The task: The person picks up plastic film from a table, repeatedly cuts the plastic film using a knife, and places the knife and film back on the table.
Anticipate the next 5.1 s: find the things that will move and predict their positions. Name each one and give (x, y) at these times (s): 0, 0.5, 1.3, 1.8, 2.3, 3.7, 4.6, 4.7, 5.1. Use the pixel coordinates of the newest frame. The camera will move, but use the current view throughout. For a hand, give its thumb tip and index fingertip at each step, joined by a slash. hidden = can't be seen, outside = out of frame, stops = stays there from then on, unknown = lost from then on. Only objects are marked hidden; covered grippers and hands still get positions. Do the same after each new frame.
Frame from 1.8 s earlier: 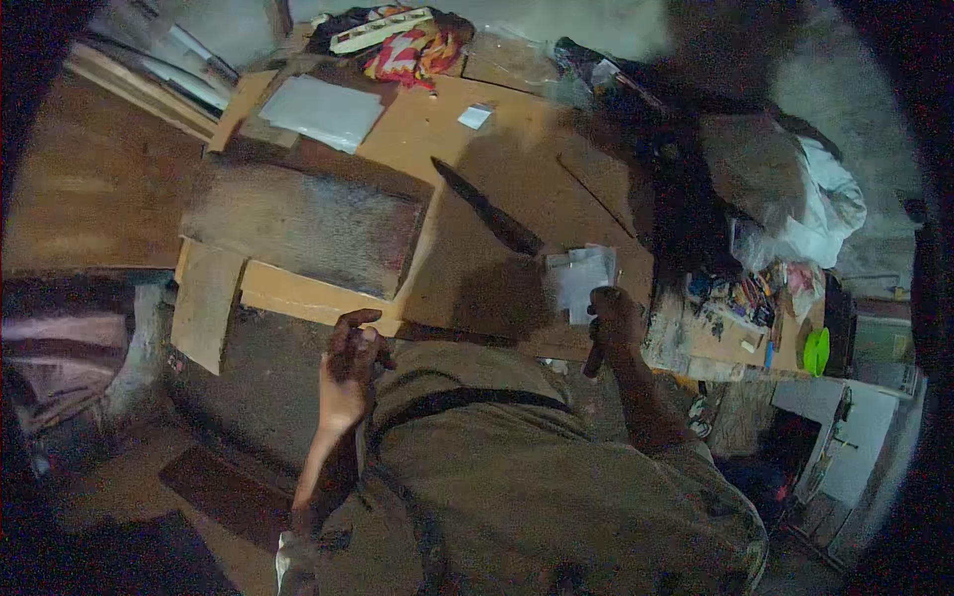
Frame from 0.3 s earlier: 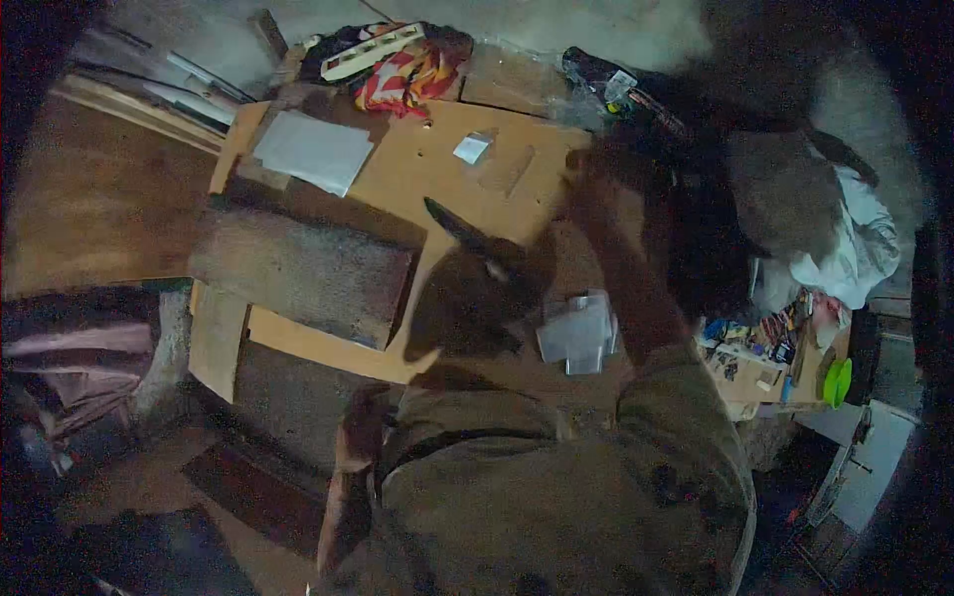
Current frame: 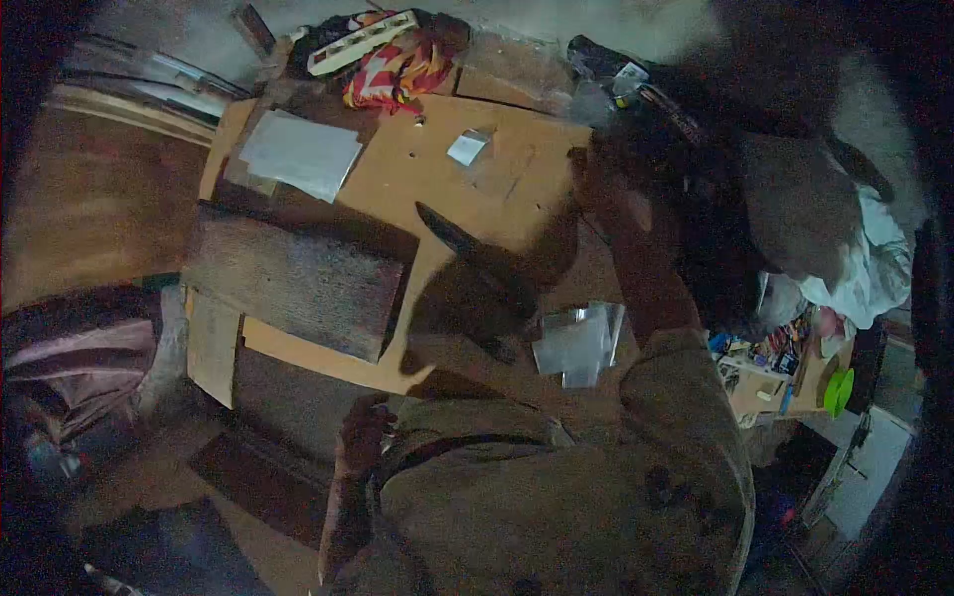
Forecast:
clear plastic film piece: hidden (582, 107) (563, 108) (543, 179) (536, 182) stops
right hand: (578, 172)/(581, 155) (579, 143)/(593, 119) (577, 111)/(592, 101) (579, 168)/(589, 147) (613, 139)/(629, 127) (556, 203)/(562, 174) (600, 131)/(608, 116) (602, 130)/(610, 115) (582, 141)/(584, 125)

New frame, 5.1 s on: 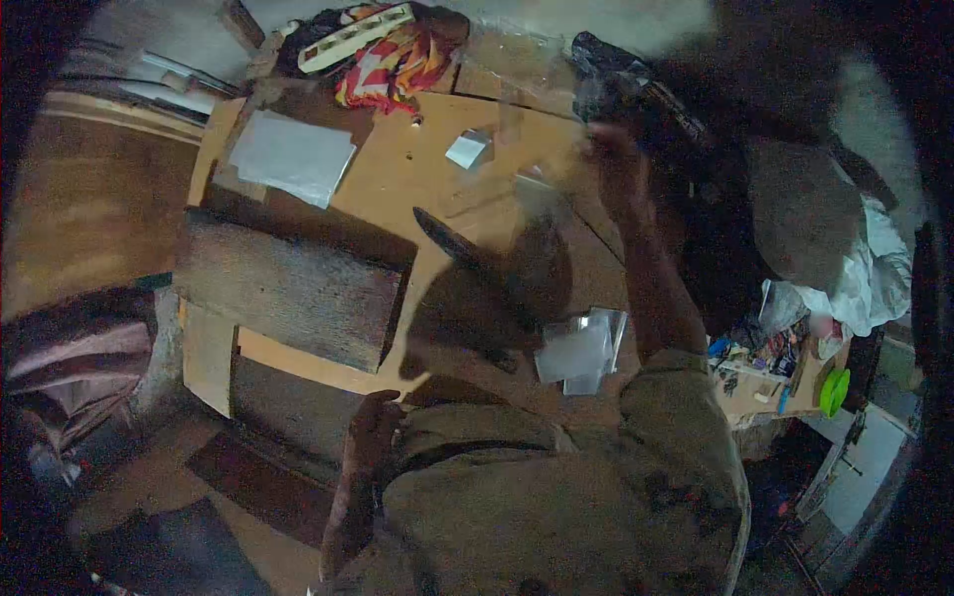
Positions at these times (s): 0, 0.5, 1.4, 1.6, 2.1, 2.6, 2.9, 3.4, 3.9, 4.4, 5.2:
clear plastic film sleeve: hidden hidden hidden hidden hidden hidden hidden hidden (601, 158) (600, 162) (367, 456)
left hand: (398, 414)/(395, 398) (396, 412)/(392, 396) (394, 417)/(391, 400) (394, 415)/(391, 399) (400, 416)/(394, 396) (399, 413)/(400, 398) (395, 408)/(398, 397) (397, 415)/(398, 399) (395, 420)/(394, 403) (378, 452)/(381, 421) (340, 476)/(338, 452)
right hand: (589, 146)/(590, 129) (564, 170)/(563, 146) (499, 125)/(518, 105) (493, 125)/(513, 106) (510, 167)/(513, 149) (649, 230)/(651, 213) (659, 255)/(670, 239) (650, 254)/(663, 246) (605, 195)/(619, 189) (612, 181)/(622, 174) (396, 462)/(377, 437)

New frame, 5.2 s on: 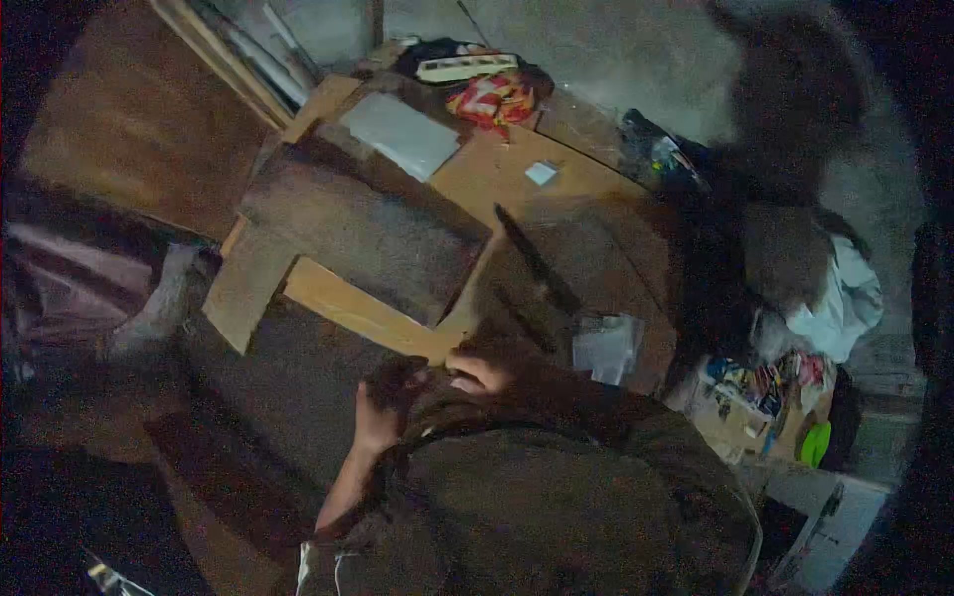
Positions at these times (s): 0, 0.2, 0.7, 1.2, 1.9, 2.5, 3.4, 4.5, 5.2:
large dark-bladed knife: (537, 261) (537, 261) (537, 261) (537, 261) (537, 261) (537, 261) (530, 256) (483, 364) (487, 365)
clear plastic film sleeve: (437, 372) (417, 374) (385, 384) (367, 398) (370, 405) (390, 398) (387, 391) (336, 401) (335, 388)
left hand: (412, 380)/(413, 358) (389, 379)/(393, 368) (347, 395)/(354, 382) (320, 412)/(324, 396) (356, 435)/(352, 408) (374, 408)/(377, 412) (367, 392)/(370, 398) (304, 398)/(321, 405) (305, 389)/(321, 393)
right hand: (458, 391)/(444, 364) (439, 392)/(428, 355) (414, 377)/(410, 331) (398, 380)/(396, 335) (397, 404)/(392, 382) (400, 398)/(404, 391) (542, 286)/(557, 263) (547, 398)/(527, 358) (545, 396)/(525, 357)

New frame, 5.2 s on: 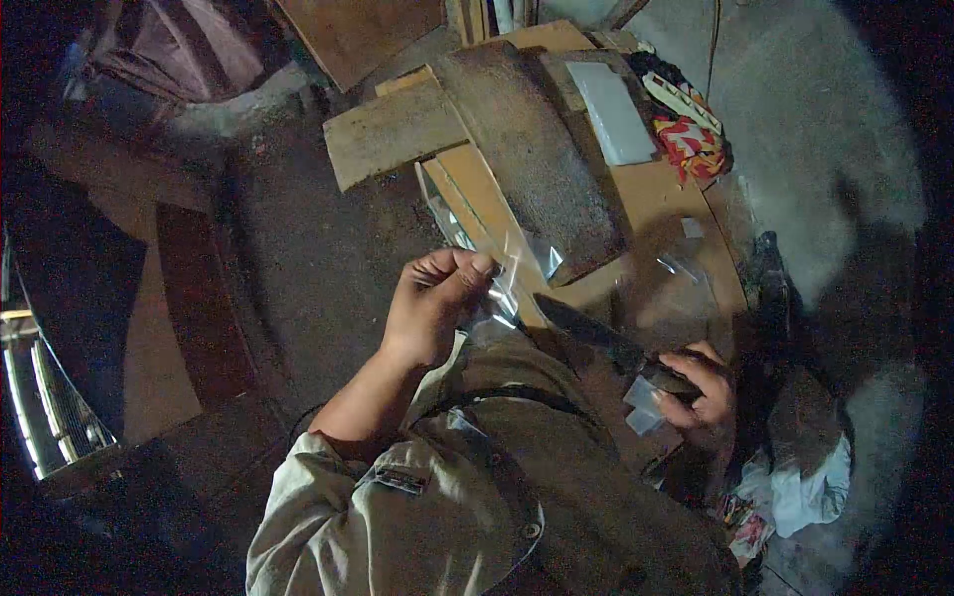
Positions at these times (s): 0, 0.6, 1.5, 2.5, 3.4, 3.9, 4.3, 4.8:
large dark-bladed knife: (616, 346) (615, 335) (558, 312) (676, 194) (652, 210) (597, 286) (574, 266) (671, 258)
clear plastic film sleeve: (513, 277) (502, 278) (530, 340) (543, 245) (531, 245) (494, 208) (549, 285) (551, 299)
left hand: (479, 257)/(489, 272) (475, 259)/(482, 270) (534, 345)/(532, 342) (528, 255)/(536, 254) (494, 241)/(500, 251) (447, 206)/(464, 216) (525, 291)/(531, 289) (523, 305)/(525, 308)
right hand: (658, 399)/(668, 358) (658, 394)/(666, 350) (623, 358)/(626, 317) (587, 287)/(609, 271) (639, 313)/(658, 285) (631, 359)/(648, 324) (613, 334)/(633, 300) (644, 307)/(663, 268)

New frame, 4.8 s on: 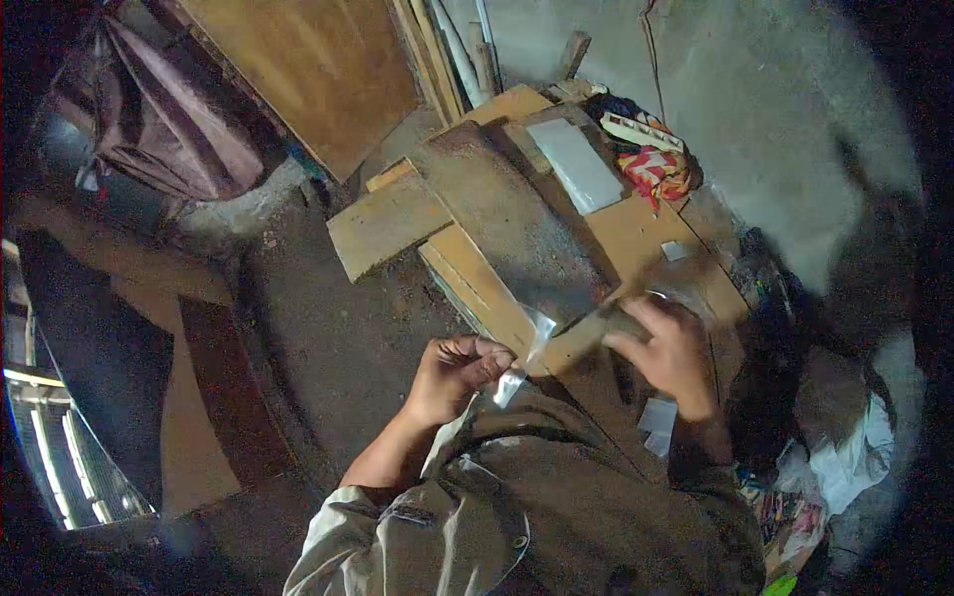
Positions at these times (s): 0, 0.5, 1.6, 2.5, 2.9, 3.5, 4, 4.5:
large dark-bladed knife: (634, 291) (576, 273) (710, 323) (692, 325) (664, 291) (634, 296) (643, 300) (644, 283)
clear plastic film sleeve: (526, 350) (542, 352) (675, 330) hidden hidden hidden hidden hidden
clear plastic film sleeve: hidden hidden hidden (667, 330) (608, 323) (564, 319) (559, 336) (545, 323)
left hand: (504, 359)/(507, 361) (522, 348)/(527, 343) (493, 336)/(493, 324) (505, 344)/(506, 330) (564, 356)/(565, 331) (539, 337)/(545, 335) (508, 331)/(514, 334) (495, 350)/(495, 328)
right hand: (612, 340)/(627, 302) (548, 342)/(551, 335) (696, 333)/(704, 328) (670, 346)/(675, 340) (622, 345)/(629, 338) (598, 341)/(595, 333) (589, 350)/(600, 322) (583, 332)/(600, 299)

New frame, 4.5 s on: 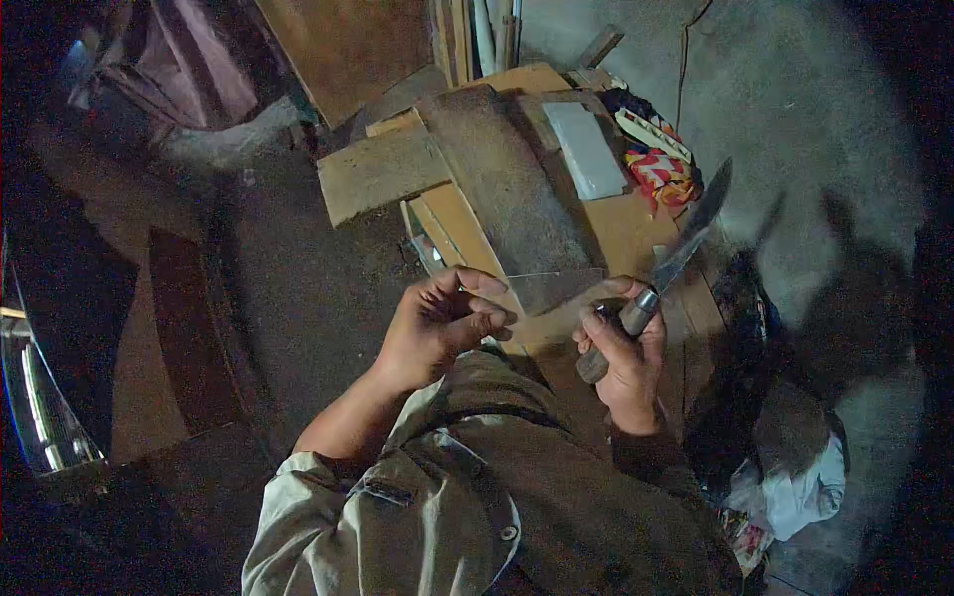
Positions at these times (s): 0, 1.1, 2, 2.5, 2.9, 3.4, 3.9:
large dark-bladed knife: (660, 276) (622, 213) (620, 247) (607, 245) (611, 252) (567, 332) (556, 319)
clear plastic film sleeve: (555, 298) (556, 293) (537, 283) (535, 291) (530, 293) (475, 260) (486, 280)
left hand: (499, 318)/(501, 294) (534, 349)/(541, 346) (493, 288)/(502, 288) (501, 304)/(506, 301) (501, 295)/(507, 307) (455, 252)/(463, 263) (474, 279)/(482, 282)
right hand: (592, 314)/(612, 284) (568, 282)/(582, 244) (562, 297)/(580, 268) (555, 303)/(574, 268) (567, 309)/(580, 278) (588, 381)/(598, 360) (576, 362)/(584, 340)

